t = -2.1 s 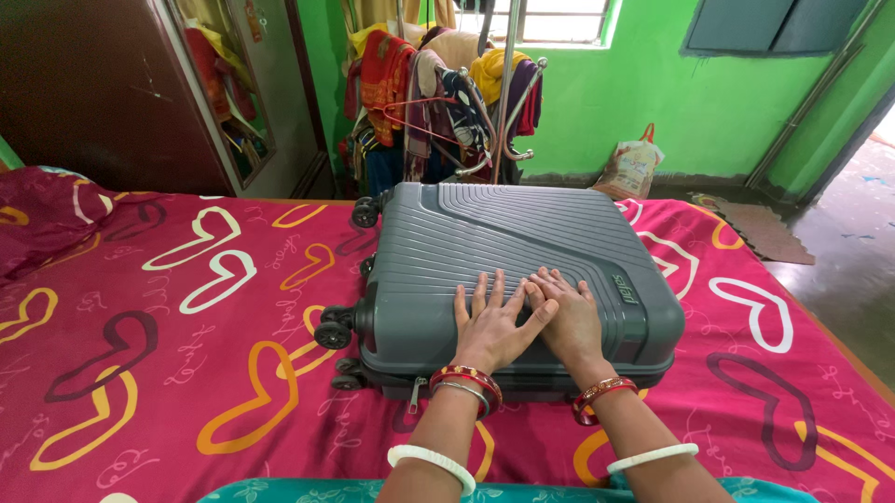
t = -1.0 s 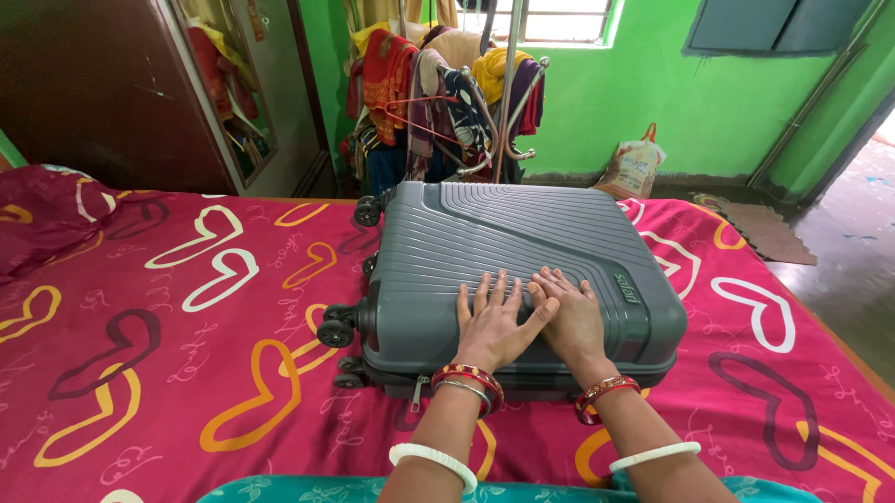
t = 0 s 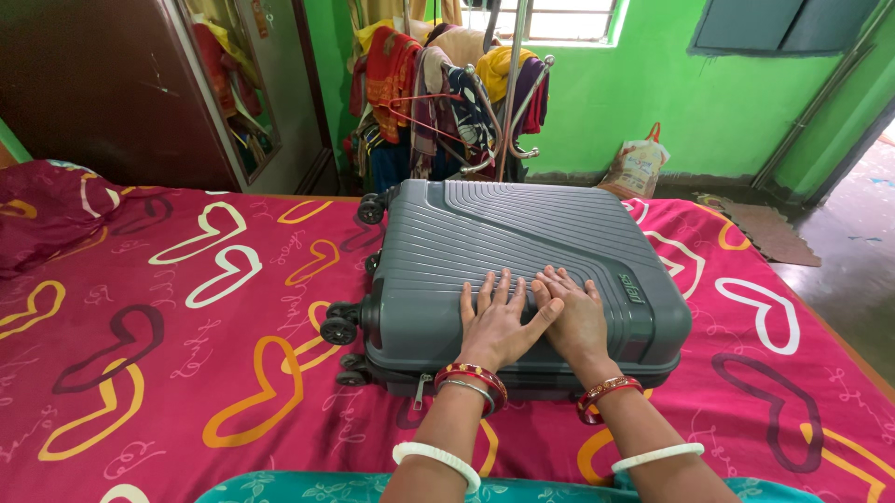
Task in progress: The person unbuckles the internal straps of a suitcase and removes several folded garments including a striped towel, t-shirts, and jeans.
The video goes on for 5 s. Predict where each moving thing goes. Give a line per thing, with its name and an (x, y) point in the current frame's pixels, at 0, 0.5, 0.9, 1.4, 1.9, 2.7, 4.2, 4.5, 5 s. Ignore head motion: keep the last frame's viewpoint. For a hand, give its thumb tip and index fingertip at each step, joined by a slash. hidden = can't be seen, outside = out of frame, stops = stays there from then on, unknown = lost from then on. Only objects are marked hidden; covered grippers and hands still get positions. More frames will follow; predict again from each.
grey hard-shell wheeled suitcase: (522, 275) (522, 275) (522, 275) (522, 275) (522, 275) (522, 276) (515, 281) (522, 279) (540, 278)
left hand: (562, 310)/(519, 278) (563, 311)/(519, 279) (540, 301)/(521, 285) (500, 301)/(499, 289) (517, 317)/(497, 292) (437, 361)/(434, 297) (464, 351)/(494, 297) (502, 355)/(533, 305) (571, 362)/(607, 317)
right hand: (536, 288)/(539, 276) (538, 292)/(539, 276) (533, 298)/(544, 271) (503, 316)/(509, 306) (460, 367)/(470, 380) (446, 371)/(451, 370) (475, 387)/(482, 374) (521, 384)/(521, 377) (604, 394)/(607, 390)

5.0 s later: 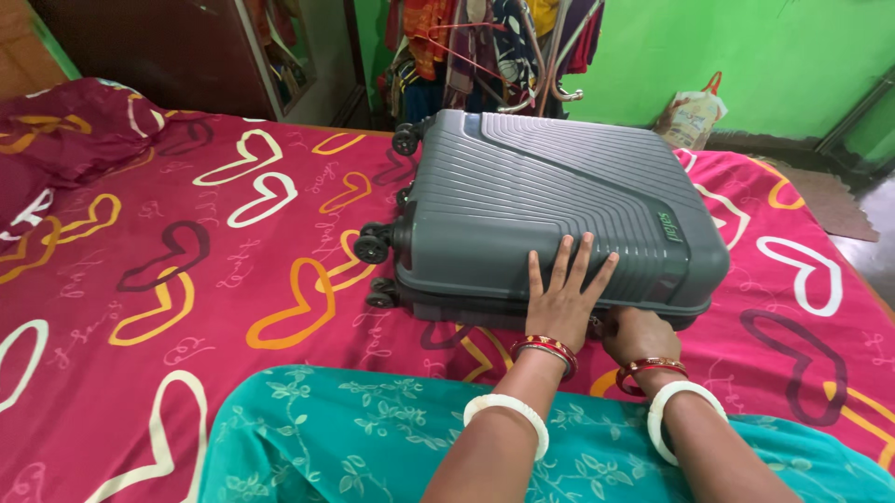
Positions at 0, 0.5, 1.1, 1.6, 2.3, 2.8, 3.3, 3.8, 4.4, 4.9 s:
grey hard-shell wheeled suitcase: (551, 217) (543, 219) (517, 222) (509, 224) (501, 227) (496, 231) (488, 233) (484, 243) stops
left hand: (576, 297)/(616, 253) (606, 302)/(647, 258) (629, 307)/(663, 256) (652, 313)/(666, 242) (695, 284)/(695, 241) (709, 283)/(689, 233) (714, 266)/(680, 235) (700, 257)/(675, 213) (694, 247)/(675, 209) (699, 250)/(680, 208)
right hand: (605, 330)/(608, 328) (647, 339)/(656, 330) (664, 335)/(671, 333) (675, 324)/(676, 322) (674, 312)/(677, 317) (677, 304)/(684, 309) (682, 299)/(684, 291) (670, 295)/(666, 288) (655, 278)/(649, 269) (656, 253)/(650, 243)

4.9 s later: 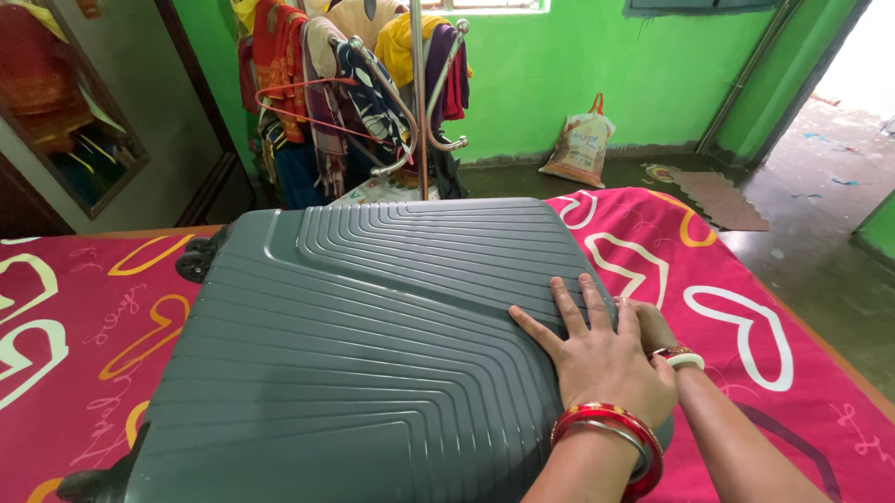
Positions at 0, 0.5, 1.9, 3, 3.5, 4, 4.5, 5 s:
grey hard-shell wheeled suitcase: (392, 349) (390, 349) (385, 347) (405, 351) (405, 358) (415, 357) stops
left hand: (659, 360)/(622, 295) (660, 366)/(620, 300) (659, 373)/(620, 304) (735, 377)/(617, 272) (684, 395)/(615, 293) (561, 482)/(550, 349) (490, 501)/(499, 353) (417, 499)/(451, 394)
right hand: (604, 327)/(596, 313) (605, 317)/(598, 301) (653, 299)/(587, 253) (589, 260)/(586, 254) (595, 276)/(589, 259) (558, 316)/(579, 267) (522, 341)/(529, 297) (475, 502)/(463, 359)

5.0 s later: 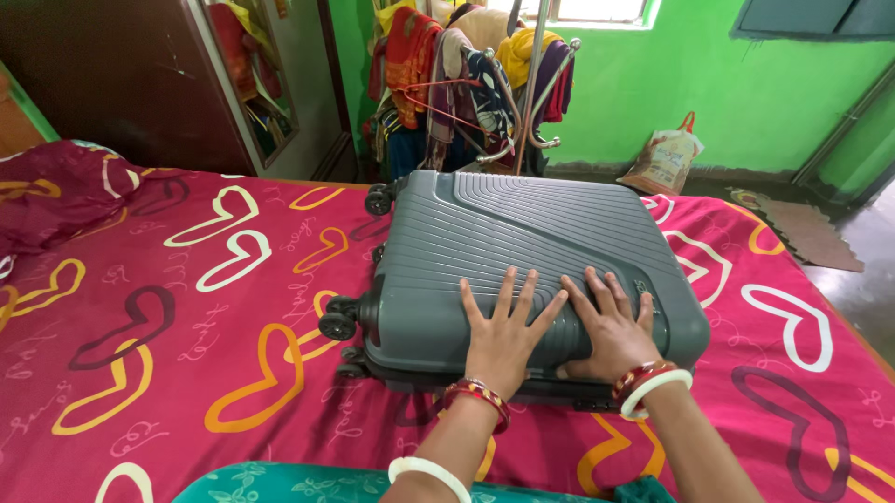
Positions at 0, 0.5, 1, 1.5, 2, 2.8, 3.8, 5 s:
grey hard-shell wheeled suitcase: (529, 279) (536, 273) (541, 269) (552, 266) (552, 271) (559, 263) (549, 272) (548, 270)
left hand: (524, 369)/(563, 293) (521, 342)/(574, 297) (532, 346)/(549, 261) (545, 324)/(548, 242) (495, 330)/(552, 294) (505, 318)/(541, 245) (515, 336)/(546, 278) (501, 314)/(544, 264)
right hand: (564, 379)/(567, 281) (555, 381)/(571, 285) (553, 379)/(569, 292) (565, 353)/(574, 269) (561, 370)/(576, 282) (568, 328)/(559, 238) (526, 360)/(542, 321) (516, 378)/(532, 376)

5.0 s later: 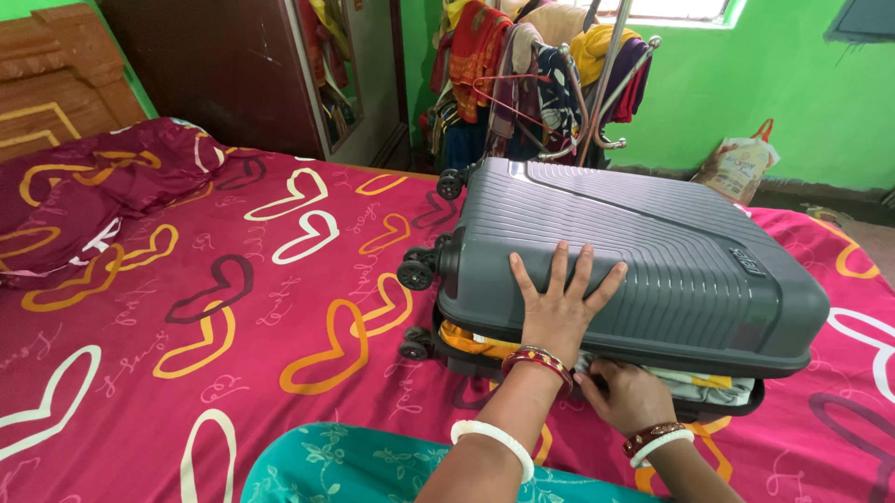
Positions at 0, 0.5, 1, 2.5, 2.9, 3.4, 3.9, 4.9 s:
grey hard-shell wheeled suitcase: (618, 274) (619, 277) (641, 293) (604, 296) (604, 296) (559, 278) stops
left hand: (571, 312)/(623, 266) (572, 311)/(623, 270) (582, 326)/(639, 282) (488, 255)/(455, 237) (484, 262)/(484, 265) (472, 282)/(472, 291) (464, 307)/(465, 309) (479, 301)/(481, 305)
right hand: (579, 380)/(595, 379) (574, 408)/(589, 395) (575, 439)/(587, 426) (511, 279)/(501, 247) (492, 265)/(474, 249) (477, 270)/(476, 275) (488, 268)/(480, 281) (477, 259)/(469, 258)

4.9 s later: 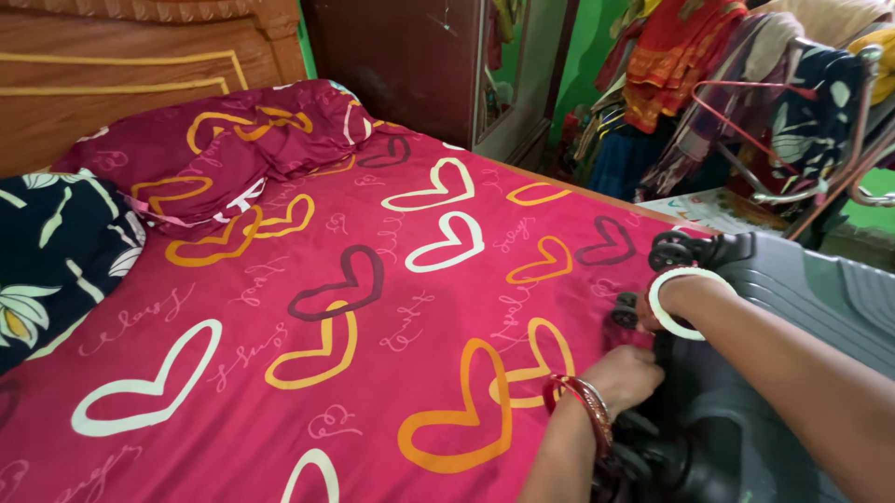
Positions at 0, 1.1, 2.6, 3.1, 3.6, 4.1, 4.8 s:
grey hard-shell wheeled suitcase: (790, 391) (820, 393) (799, 386) (810, 386) (872, 435) stops
left hand: (649, 375)/(649, 380) (659, 386)/(665, 375) (679, 393)/(686, 381) (674, 379)/(666, 340) (719, 375)/(687, 337) (795, 424)/(730, 324) (846, 468)/(786, 379)
right hand: (657, 320)/(641, 313) (658, 317)/(658, 315) (661, 271)/(653, 257) (648, 275)/(641, 261) (681, 302)/(687, 272) (740, 333)/(741, 287) outside

